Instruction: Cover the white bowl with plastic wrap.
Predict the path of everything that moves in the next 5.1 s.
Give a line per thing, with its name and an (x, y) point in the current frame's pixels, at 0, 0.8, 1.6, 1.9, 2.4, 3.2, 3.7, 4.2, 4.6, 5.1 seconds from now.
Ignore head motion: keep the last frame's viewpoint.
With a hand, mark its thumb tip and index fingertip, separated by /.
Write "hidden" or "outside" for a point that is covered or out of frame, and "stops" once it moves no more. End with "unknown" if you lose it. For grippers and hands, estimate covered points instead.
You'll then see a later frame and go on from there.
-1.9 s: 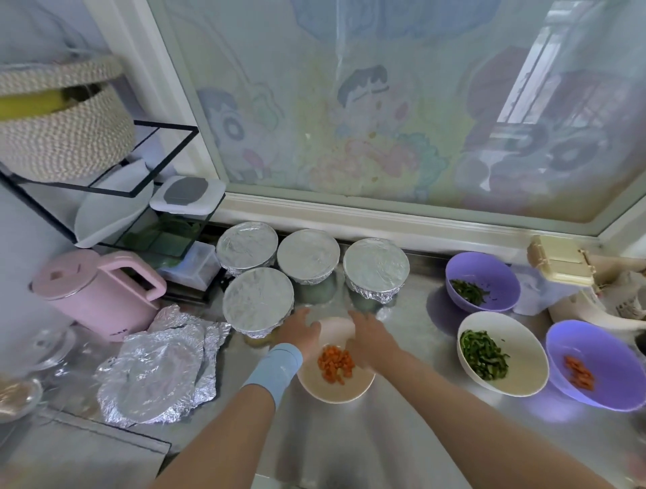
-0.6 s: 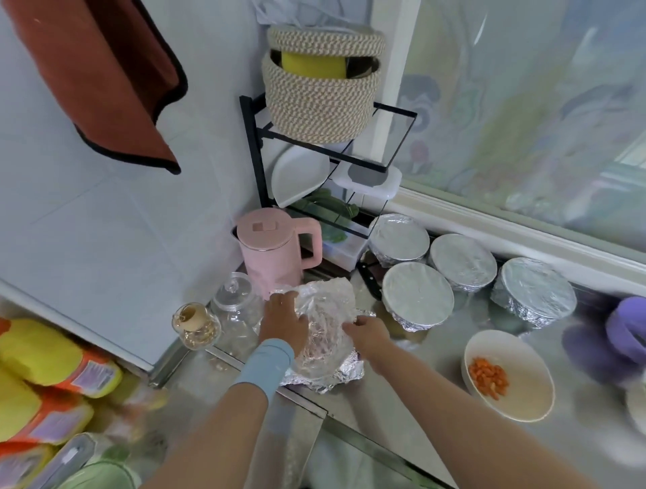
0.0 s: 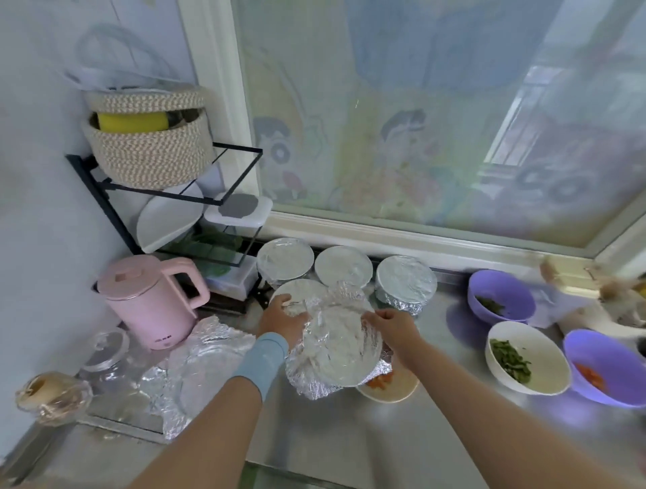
white bowl with chopped carrots: (390, 378) (390, 378) (385, 370) (382, 370) (380, 369) (386, 379) (388, 382) (394, 392) stops
sheet of aluminum foil: (336, 343) (396, 357) (389, 357) (386, 358) (384, 357) (391, 371) (393, 373) (399, 383) stops
left hand: (305, 312)/(291, 296) (378, 344)/(372, 320) (367, 331)/(364, 320) (361, 325)/(367, 326) (364, 344)/(362, 333) (357, 347)/(360, 337) (362, 344)/(359, 335) (371, 346)/(374, 343) (355, 347)/(366, 344) (357, 345)/(370, 341)
right hand: (363, 316)/(366, 323) (420, 343)/(418, 350) (415, 350)/(408, 325) (401, 332)/(393, 329) (400, 347)/(402, 326) (404, 375)/(415, 343) (400, 373)/(411, 343) (407, 367)/(395, 344) (401, 367)/(398, 346) (398, 368)/(397, 344)

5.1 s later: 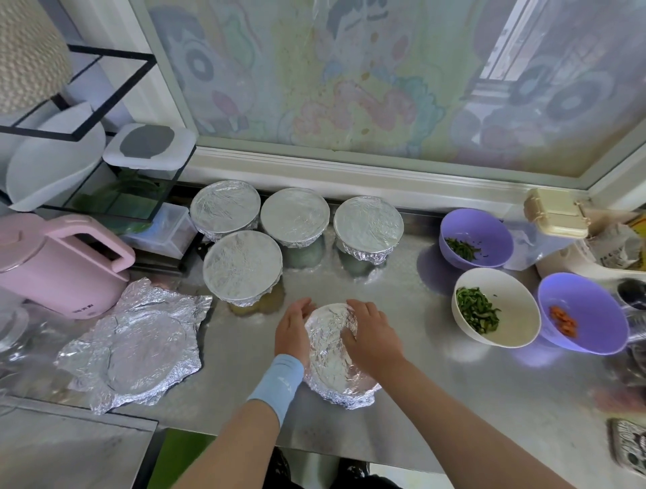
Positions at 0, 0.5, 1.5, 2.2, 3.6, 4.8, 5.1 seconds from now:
left hand: (299, 307)/(316, 301) (312, 315)/(309, 302) (317, 295)/(327, 304) (308, 308)/(325, 303) (314, 312)/(319, 306) (302, 316)/(316, 314) (334, 302)/(343, 290)
right hand: (348, 329)/(349, 302) (350, 322)/(342, 293) (345, 312)/(340, 297) (345, 311)/(335, 295) (377, 312)/(374, 296) (360, 318)/(359, 296) (364, 309)/(356, 302)

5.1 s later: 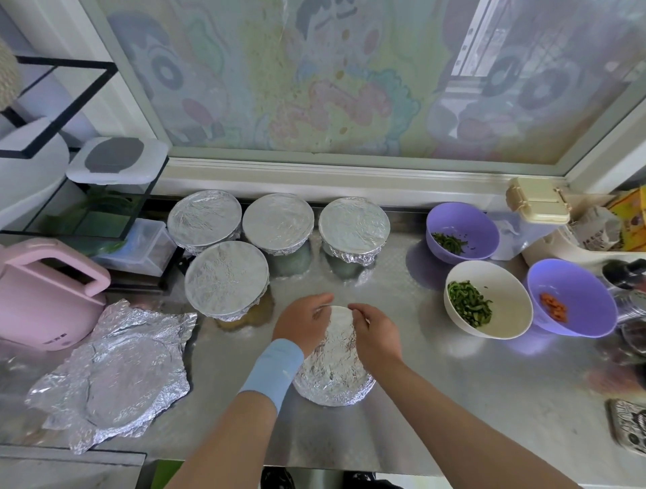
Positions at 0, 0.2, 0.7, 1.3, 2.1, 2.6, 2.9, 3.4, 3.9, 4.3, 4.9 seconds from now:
white bowl with chopped carrots: (334, 358) (335, 358) (335, 362) (344, 365) (346, 367) (351, 369) (353, 370) (357, 372) (357, 373) (361, 375) (367, 379)
sheet of aluminum foil: (334, 356) (335, 356) (335, 360) (344, 363) (346, 365) (351, 367) (353, 368) (357, 370) (357, 371) (361, 373) (367, 377)
left hand: (325, 308)/(334, 295) (324, 306)/(333, 303) (337, 306)/(344, 306) (324, 308)/(327, 318) (330, 310)/(338, 314) (328, 321)/(351, 314) (332, 318)/(346, 316) (321, 329)/(335, 322) (343, 318)/(353, 317) (333, 328)/(352, 315) (339, 326)/(351, 326)
right hand: (356, 313)/(348, 306) (353, 310)/(350, 311) (345, 311)/(343, 311) (348, 311)/(347, 314) (349, 313)/(348, 314) (355, 314)/(350, 315) (356, 315)/(350, 315) (362, 316)/(357, 310) (364, 321)/(356, 320) (379, 324)/(371, 316) (372, 323)/(366, 313)

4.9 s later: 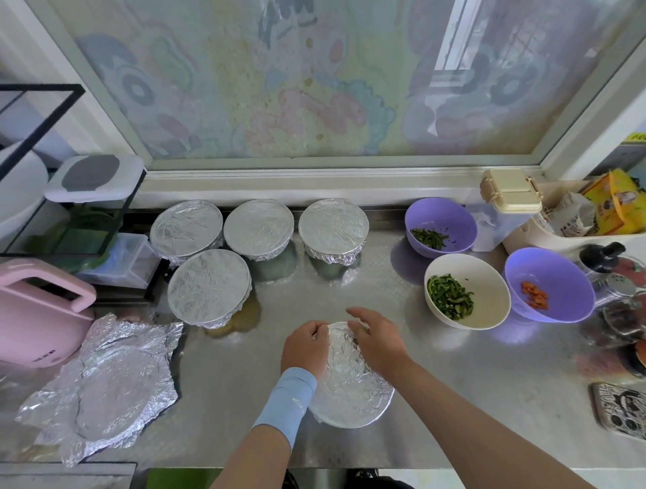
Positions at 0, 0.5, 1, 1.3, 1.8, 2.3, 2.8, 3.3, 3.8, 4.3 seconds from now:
white bowl with chopped carrots: (348, 377) (348, 379) (348, 382) (350, 383) (353, 385) (355, 382) (361, 384) (364, 387) stops
sheet of aluminum foil: (348, 375) (348, 377) (348, 380) (350, 381) (353, 383) (355, 380) (361, 382) stops
left hand: (319, 327)/(331, 326) (331, 325)/(341, 326) (326, 330)/(344, 323) (336, 328)/(342, 329) (327, 338)/(350, 318) (332, 333)/(351, 323) (336, 329)/(343, 334) (334, 331)/(343, 332) (344, 327)/(351, 328) (350, 331)/(357, 331)
right hand: (352, 321)/(346, 313) (356, 324)/(349, 328) (352, 329)/(349, 327) (352, 326)/(349, 334) (364, 331)/(360, 328) (355, 327)/(351, 326) (350, 327)/(347, 328) (348, 330)/(346, 330) (356, 330)/(351, 328) (366, 332)/(360, 333)

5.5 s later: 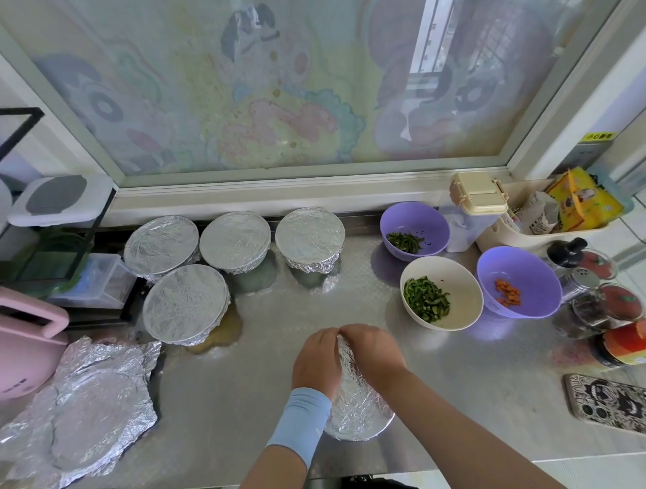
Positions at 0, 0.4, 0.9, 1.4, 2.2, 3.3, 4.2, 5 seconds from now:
white bowl with chopped carrots: (353, 390) (352, 389) (357, 389) (356, 388) (355, 387) (354, 387) (355, 390) (344, 358)
sheet of aluminum foil: (353, 388) (352, 387) (357, 387) (356, 386) (355, 385) (355, 384) (354, 388) (344, 356)
left hand: (329, 346)/(335, 330) (317, 342)/(324, 329) (333, 337)/(336, 327) (323, 334)/(332, 333) (337, 330)/(346, 331) (315, 337)/(341, 341) (354, 381)/(348, 336) (320, 367)/(312, 331)
right hand: (352, 344)/(337, 333) (352, 334)/(345, 330) (351, 332)/(346, 329) (354, 331)/(348, 330) (353, 328)/(346, 332) (397, 348)/(373, 344) (353, 384)/(356, 338) (317, 398)/(332, 359)

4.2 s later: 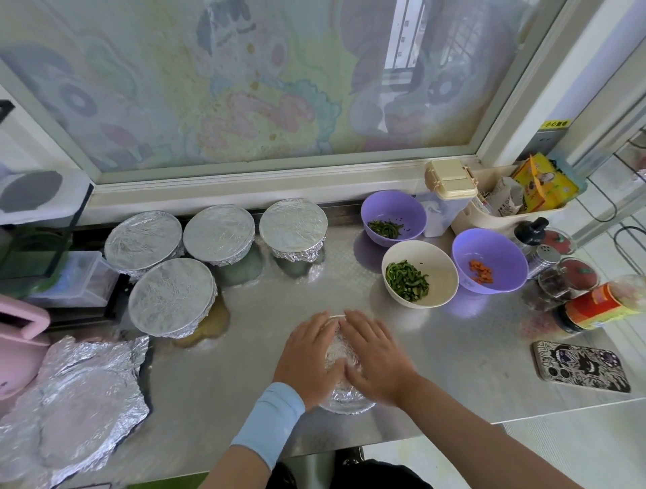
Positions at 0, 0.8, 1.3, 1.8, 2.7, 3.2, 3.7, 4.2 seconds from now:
white bowl with chopped carrots: (343, 367) (331, 339) (327, 338) (329, 332) (333, 333) (319, 334) (317, 328) (319, 327)
sheet of aluminum foil: (342, 364) (331, 337) (325, 337) (327, 330) (333, 331) (318, 331) (317, 325) (321, 324)
left hand: (342, 357)/(335, 317) (308, 348)/(300, 315) (302, 333)/(288, 310) (282, 316)/(282, 305) (295, 306)/(301, 294) (282, 331)/(276, 320) (282, 322)/(279, 307) (316, 305)/(306, 276)
right hand: (341, 361)/(342, 319) (307, 377)/(320, 341) (331, 355)/(344, 305) (322, 367)/(327, 315) (349, 311)/(355, 286) (333, 331)/(357, 303) (313, 372)/(361, 298) (322, 321)/(329, 279)

